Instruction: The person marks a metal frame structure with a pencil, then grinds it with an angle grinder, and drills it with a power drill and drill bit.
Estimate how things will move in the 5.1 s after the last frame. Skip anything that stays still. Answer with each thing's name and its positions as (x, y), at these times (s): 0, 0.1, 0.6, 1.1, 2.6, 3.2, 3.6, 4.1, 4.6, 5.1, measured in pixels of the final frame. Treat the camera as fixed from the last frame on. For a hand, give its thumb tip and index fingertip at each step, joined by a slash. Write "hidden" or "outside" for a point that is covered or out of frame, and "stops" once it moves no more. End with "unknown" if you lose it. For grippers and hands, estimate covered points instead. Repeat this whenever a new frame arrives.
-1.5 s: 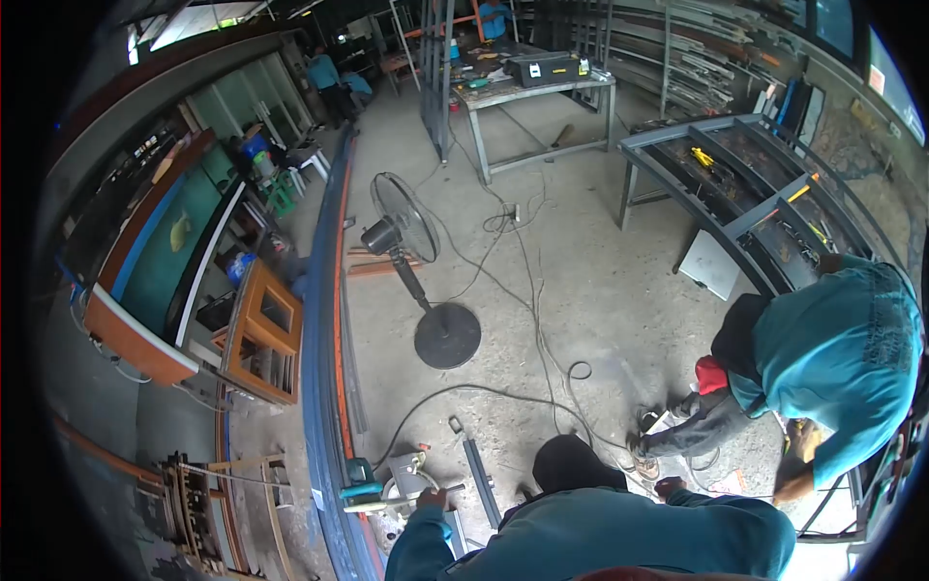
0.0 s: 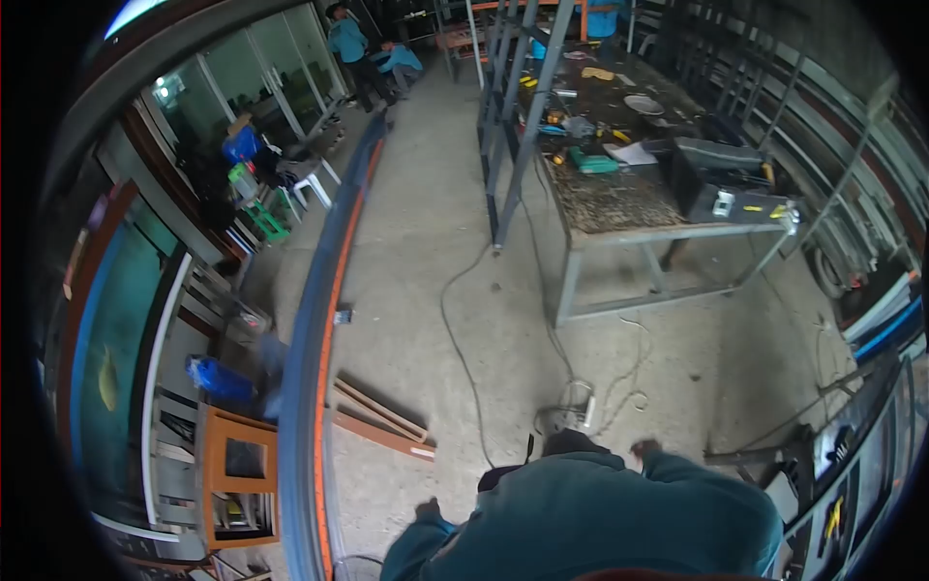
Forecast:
yellow and black screwdriver: hidden hidden hidden (487, 170) (507, 115) (507, 116) (504, 100) (522, 115) (548, 138) (520, 170)
left hand: (450, 503)/(442, 504) (447, 493)/(440, 498) (431, 348)/(430, 355) (383, 228)/(384, 236) (393, 147)/(390, 151) (400, 142)/(398, 147) (411, 139)/(408, 144) (432, 142)/(430, 147) (475, 164)/(476, 169) (522, 166)/(525, 171)
right hand: (630, 444)/(632, 441) (607, 368)/(615, 369) (506, 239)/(509, 241) (488, 170)/(489, 171) (506, 114)/(508, 116) (504, 115)/(506, 117) (504, 100)/(505, 101) (507, 97)/(513, 97) (539, 140)/(549, 143) (516, 172)/(521, 177)

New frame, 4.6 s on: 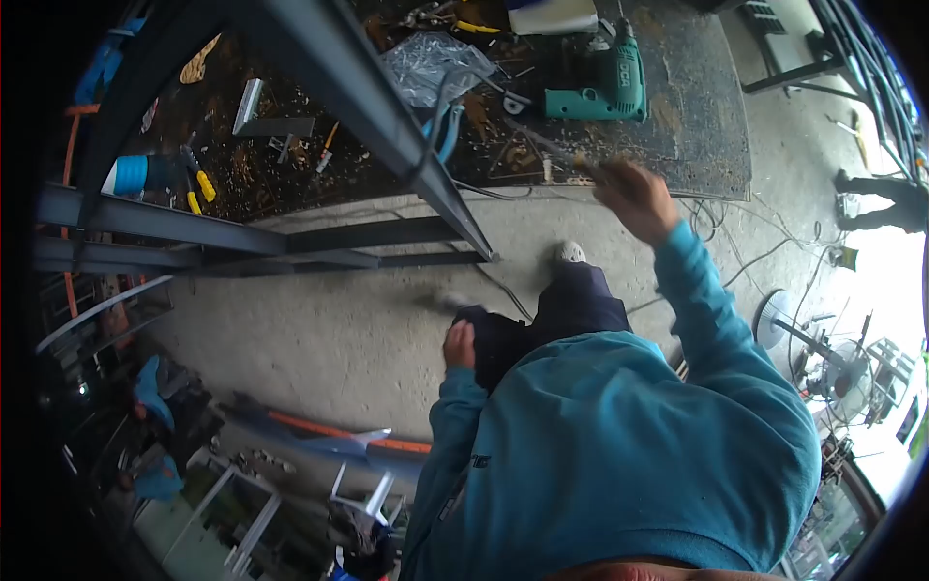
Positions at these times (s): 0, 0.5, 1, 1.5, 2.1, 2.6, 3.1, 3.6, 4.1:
yellow and black screwdriver: (578, 163) (552, 238) (536, 233) (544, 240) (538, 240) (538, 233) stops
left hand: (465, 326)/(463, 319) (504, 225)/(502, 219) (491, 234)/(480, 223) (489, 237)/(484, 224) (491, 237)/(486, 224) (493, 235)/(486, 222) (490, 235)/(485, 222) (489, 240)/(488, 231) (488, 238)/(486, 234)
right hand: (599, 194)/(602, 166) (576, 253)/(568, 239) (557, 239)/(547, 228) (562, 243)/(553, 235) (559, 241)/(549, 236) (559, 238)/(548, 227) (557, 237)/(545, 229) (554, 241)/(543, 230) (554, 230)/(537, 232)

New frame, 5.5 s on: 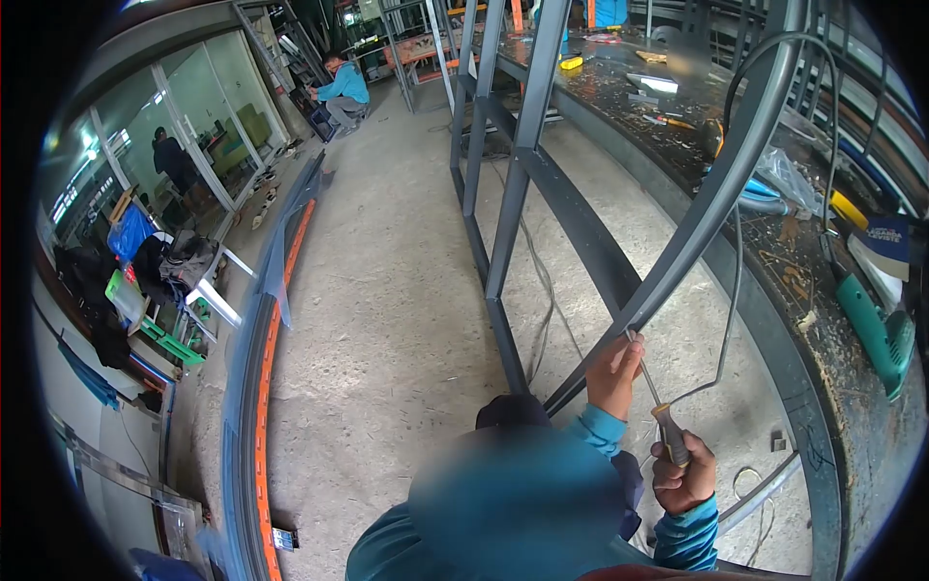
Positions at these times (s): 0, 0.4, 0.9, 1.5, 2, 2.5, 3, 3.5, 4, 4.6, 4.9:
left hand: (639, 349)/(640, 337) (627, 345)/(636, 326) (626, 345)/(633, 327) (626, 344)/(633, 328) (627, 345)/(640, 333) (632, 340)/(640, 328) (628, 339)/(640, 329) (625, 335)/(636, 332) (625, 334)/(634, 331) (630, 336)/(645, 340) (646, 351)/(641, 359)
right hand: (692, 434)/(669, 421) (685, 441)/(673, 422) (686, 440)/(676, 423) (692, 428)/(667, 423) (682, 432)/(681, 415) (683, 443)/(681, 421) (693, 450)/(684, 425) (701, 449)/(678, 428) (680, 456)/(691, 414) (679, 453)/(696, 413) (674, 461)/(691, 421)

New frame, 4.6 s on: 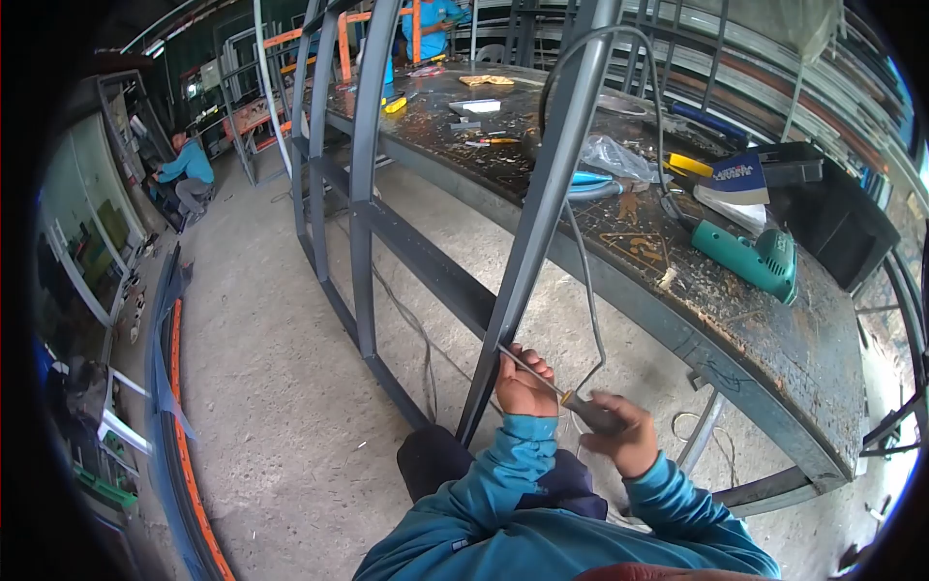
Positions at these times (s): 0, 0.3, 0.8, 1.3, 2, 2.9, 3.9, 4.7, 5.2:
yellow and black screwdriver: (568, 398) (564, 403) (567, 400) (568, 405) (560, 411) (563, 410) (627, 424) (609, 402) (571, 406)
left hand: (504, 350)/(519, 349) (523, 358)/(522, 366) (518, 362)/(529, 358) (512, 358)/(523, 353) (530, 371)/(529, 374) (528, 363)/(533, 356) (496, 350)/(501, 345) (492, 376)/(495, 372) (503, 352)/(486, 338)
right hand: (594, 433)/(594, 394) (594, 441)/(592, 401) (589, 434)/(582, 401) (587, 444)/(585, 412) (591, 438)/(576, 414) (593, 435)/(588, 412) (657, 449)/(652, 426) (642, 430)/(638, 406) (595, 440)/(594, 417)

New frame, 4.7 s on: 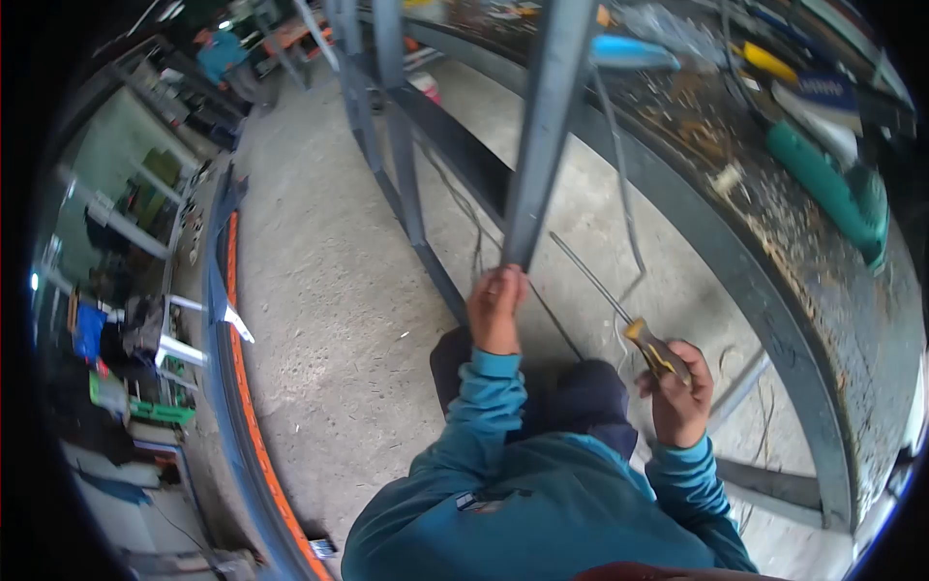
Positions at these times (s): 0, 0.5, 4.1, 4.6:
yellow and black screwdriver: (636, 330) (593, 323) (569, 336) (581, 328)
left hand: (507, 274)/(513, 269) (523, 247)/(502, 228) (510, 245)/(523, 236) (524, 250)/(525, 245)
right hand: (667, 376)/(671, 343) (612, 373)/(618, 343) (601, 392)/(592, 343) (619, 381)/(605, 339)

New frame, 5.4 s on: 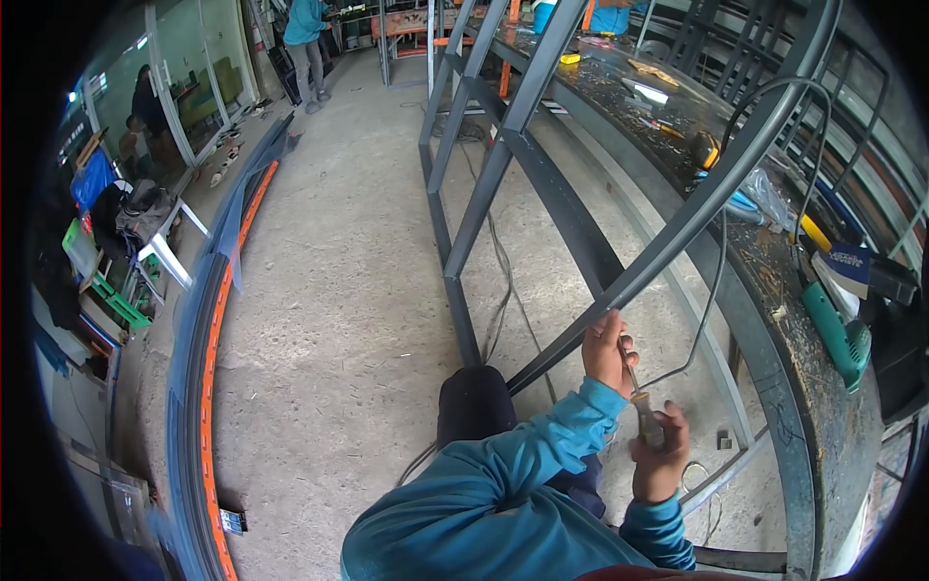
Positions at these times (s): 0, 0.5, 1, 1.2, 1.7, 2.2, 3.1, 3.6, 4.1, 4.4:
yellow and black screwdriver: (640, 399) (639, 400) (639, 401) (635, 403) (642, 402) (647, 399) (653, 399) (650, 401) (665, 406) (679, 413)
left hand: (611, 313)/(613, 321) (607, 314)/(620, 317) (615, 315)/(615, 318) (613, 317)/(614, 321) (614, 310)/(617, 317) (608, 310)/(618, 316) (608, 308)/(622, 312) (607, 310)/(621, 316) (606, 303)/(623, 312) (617, 307)/(631, 306)
right hand: (642, 444)/(669, 404) (641, 443)/(664, 409) (661, 445)/(666, 412) (667, 438)/(641, 423) (640, 447)/(657, 419) (646, 453)/(683, 410) (653, 444)/(665, 421) (648, 443)/(668, 410) (643, 451)/(671, 421) (658, 456)/(682, 431)

